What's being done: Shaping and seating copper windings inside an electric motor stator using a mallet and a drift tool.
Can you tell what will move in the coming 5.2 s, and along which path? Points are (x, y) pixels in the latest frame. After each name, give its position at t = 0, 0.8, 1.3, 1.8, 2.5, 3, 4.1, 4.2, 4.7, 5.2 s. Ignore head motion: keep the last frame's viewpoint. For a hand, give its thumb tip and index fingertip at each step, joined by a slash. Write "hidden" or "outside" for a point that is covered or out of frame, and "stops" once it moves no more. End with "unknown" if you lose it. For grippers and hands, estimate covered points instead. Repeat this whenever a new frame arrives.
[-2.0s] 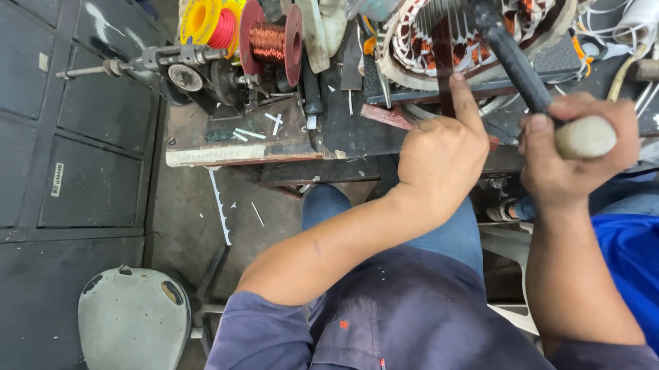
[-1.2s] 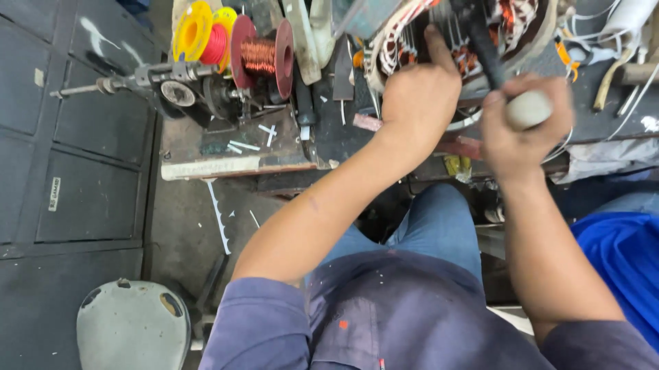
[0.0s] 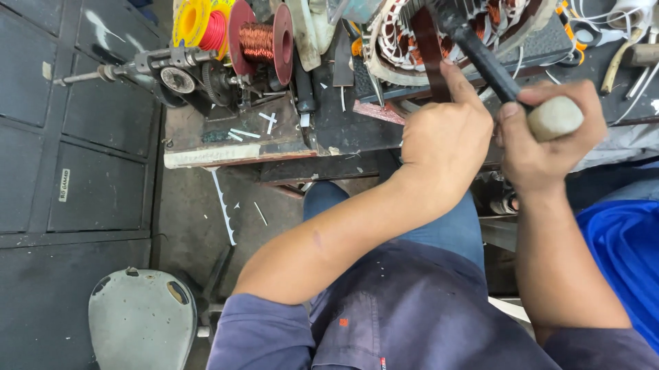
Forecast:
mallet with black handle and white head: (500, 78) (502, 79) (486, 82) (479, 50) (503, 66) (499, 84) (486, 94) (484, 91) (480, 74) (480, 57)
flat brown drift strip: (430, 58) (433, 63) (425, 56) (416, 28) (415, 19) (414, 35) (416, 53) (416, 55) (412, 33) (406, 18)
left hand: (460, 116)/(441, 62) (466, 119)/(454, 75) (480, 110)/(438, 68) (438, 58)/(430, 20) (413, 58)/(422, 6) (401, 88)/(423, 39) (417, 115)/(425, 57) (417, 115)/(423, 59) (419, 83)/(424, 36) (420, 53)/(421, 21)
right hand: (513, 100)/(528, 98) (516, 105)/(535, 105) (496, 106)/(510, 108) (491, 72)/(500, 72) (515, 86)/(528, 96) (510, 106)/(527, 114) (488, 120)/(505, 122) (493, 112)/(512, 118) (489, 99)/(501, 100) (493, 81)/(503, 84)

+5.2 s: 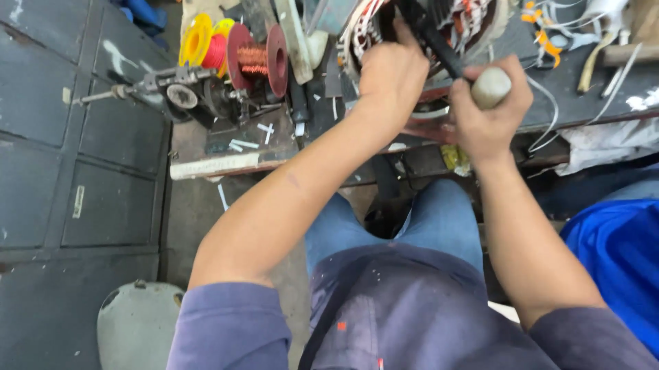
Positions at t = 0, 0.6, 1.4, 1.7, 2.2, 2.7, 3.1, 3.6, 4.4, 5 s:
mallet with black handle and white head: (449, 58) (477, 88) (448, 81) (452, 61) (464, 72) (458, 77) (448, 86) (428, 88) (442, 61) (452, 56)
flat brown drift strip: (388, 29) (401, 65) (391, 49) (388, 35) (390, 32) (387, 33) (374, 43) (378, 47) (382, 17) (388, 15)
left hand: (403, 60)/(402, 31) (410, 122)/(414, 78) (407, 89)/(401, 47) (409, 66)/(400, 29) (393, 67)/(398, 20) (382, 72)/(395, 25) (350, 83)/(383, 42) (366, 88)/(387, 56) (382, 48)/(397, 12) (396, 45)/(401, 5)
right hand: (463, 79)/(472, 81) (486, 108)/(502, 116) (456, 107)/(467, 107) (461, 81)/(472, 83) (473, 94)/(488, 100) (467, 102)/(482, 108) (455, 109)/(469, 114) (429, 120)/(441, 122) (439, 84)/(454, 92) (454, 80)/(472, 87)

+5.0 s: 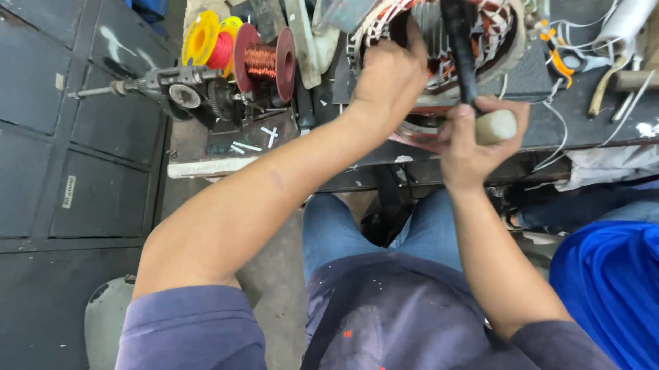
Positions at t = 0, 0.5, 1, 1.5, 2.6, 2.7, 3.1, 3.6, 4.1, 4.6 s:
mallet with black handle and white head: (466, 78) (471, 103) (455, 108) (457, 94) (471, 92) (471, 92) (461, 99) (464, 103) (450, 108) (438, 90)
flat brown drift strip: (398, 29) (402, 60) (400, 70) (395, 53) (392, 28) (395, 25) (400, 45) (390, 51) (389, 49) (394, 30)
left hand: (406, 59)/(412, 20) (381, 119)/(415, 69) (380, 126)/(412, 82) (396, 90)/(409, 50) (392, 59)/(406, 18) (393, 66)/(406, 21) (378, 93)/(409, 57) (370, 98)/(398, 60) (379, 91)/(398, 54) (388, 63)/(408, 29)
right hand: (467, 102)/(486, 111) (475, 137)/(491, 140) (462, 145)/(476, 148) (455, 122)/(472, 127) (477, 125)/(491, 130) (476, 128)/(491, 132) (464, 138)/(479, 142) (458, 141)/(475, 146) (432, 143)/(450, 150) (421, 120)/(436, 126)

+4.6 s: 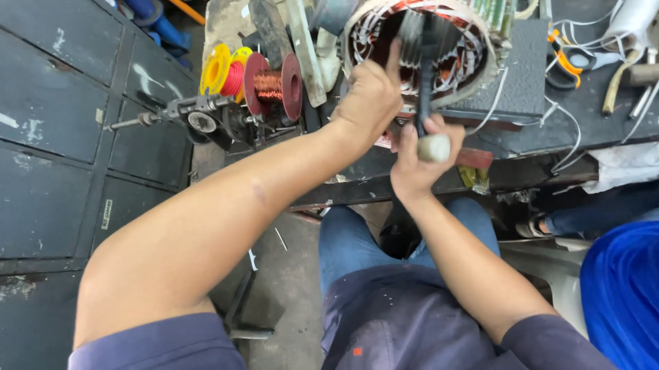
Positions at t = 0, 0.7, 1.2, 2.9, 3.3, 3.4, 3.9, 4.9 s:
mallet with black handle and white head: (425, 97) (435, 95) (510, 212) hidden (500, 90) (496, 88) (487, 70) (557, 50)
flat brown drift strip: (383, 43) (385, 49) (389, 154) (427, 94) (418, 102) (419, 97) (421, 80) (425, 78)
left hand: (381, 74)/(397, 41) (390, 84)/(395, 41) (360, 204)/(366, 178) (462, 140)/(441, 96) (453, 152)/(424, 100) (455, 153)/(424, 100) (455, 115)/(422, 69) (455, 117)/(444, 86)
right hand: (412, 126)/(427, 131) (434, 134)/(456, 138) (531, 246)/(550, 241) unknown

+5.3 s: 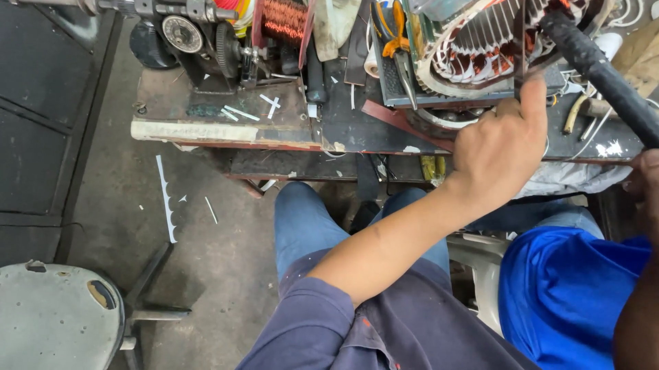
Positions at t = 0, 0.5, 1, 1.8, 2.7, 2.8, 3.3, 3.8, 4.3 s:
mallet with black handle and white head: (612, 84) (624, 95) (634, 104) (529, 131) (538, 131) stops
flat brown drift strip: (520, 53) (507, 71) (398, 186) outside (362, 68) (360, 63) (364, 45) (403, 53) (375, 52)
strip of whitish masking tape: hidden hidden hidden hidden hidden hidden (480, 51) (499, 52) (493, 56)
left hand: (534, 104)/(530, 82) (521, 131)/(523, 97) (347, 215)/(365, 178) (390, 49)/(370, 51) (436, 72)/(400, 79) (437, 68)/(400, 82) (431, 65)/(401, 79) (456, 73)/(434, 90) (444, 68)/(420, 82)

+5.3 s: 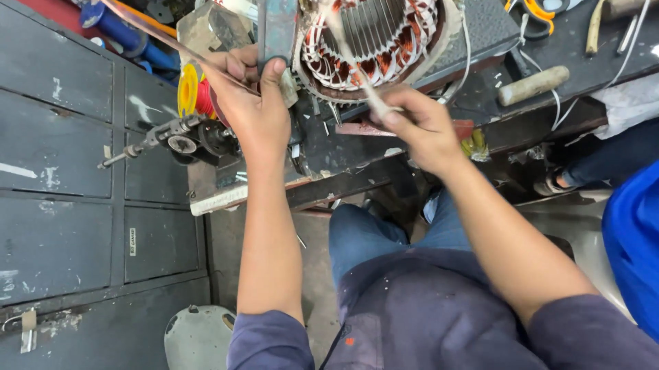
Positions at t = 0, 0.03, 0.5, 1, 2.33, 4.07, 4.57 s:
flat brown drift strip: (180, 47) (181, 49) (192, 53) (194, 80) (309, 149) (282, 48) (265, 112)
green motor stator with copper windings: (373, 39) (373, 39) (370, 37) (371, 41) (371, 41) outside hidden
strip of whitish masking tape: (358, 74) (361, 65) (437, 117) (395, 195) (348, 198) hidden hidden
left hand: (274, 57)/(237, 58) (273, 57)/(234, 55) (274, 55)/(242, 74) (291, 83)/(260, 94) (308, 174)/(313, 180) (296, 24)/(307, 45) (326, 129)/(292, 131)
right hand: (383, 116)/(376, 112) (391, 120)/(384, 117) (438, 205)/(440, 206) (416, 279)/(426, 277) (573, 78)/(600, 107) outside unknown

